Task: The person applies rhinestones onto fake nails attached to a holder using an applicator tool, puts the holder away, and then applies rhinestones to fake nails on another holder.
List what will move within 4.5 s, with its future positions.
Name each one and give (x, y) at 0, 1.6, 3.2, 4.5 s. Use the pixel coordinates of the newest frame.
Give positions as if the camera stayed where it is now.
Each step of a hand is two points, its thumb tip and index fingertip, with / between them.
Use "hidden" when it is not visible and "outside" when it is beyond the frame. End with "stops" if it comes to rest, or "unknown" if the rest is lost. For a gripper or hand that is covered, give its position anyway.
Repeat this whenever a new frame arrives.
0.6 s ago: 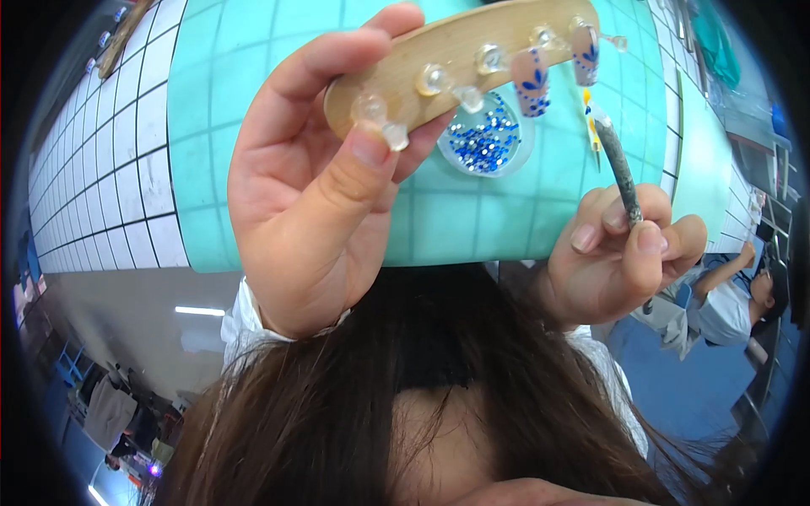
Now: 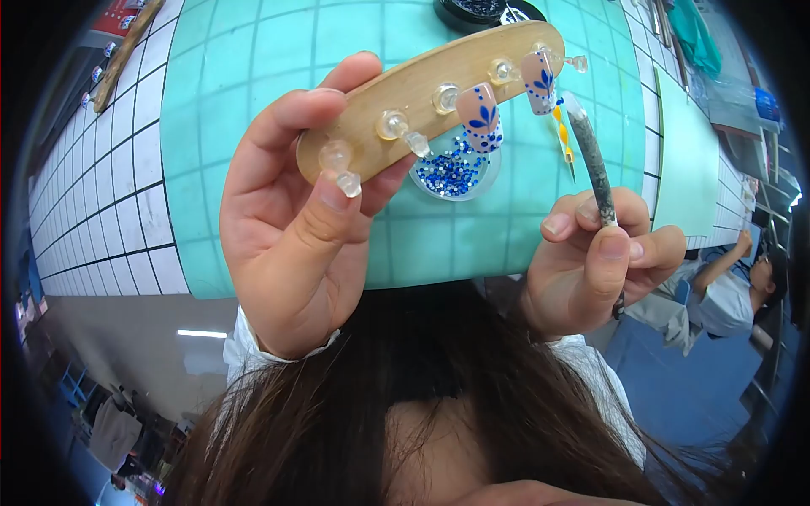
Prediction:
gray rhinestone applicator pencil: (605, 202) (618, 210) (589, 216) (553, 224)
right hand: (616, 242)/(648, 243) (626, 249)/(655, 253) (612, 275)/(639, 249) (523, 197)/(571, 219)

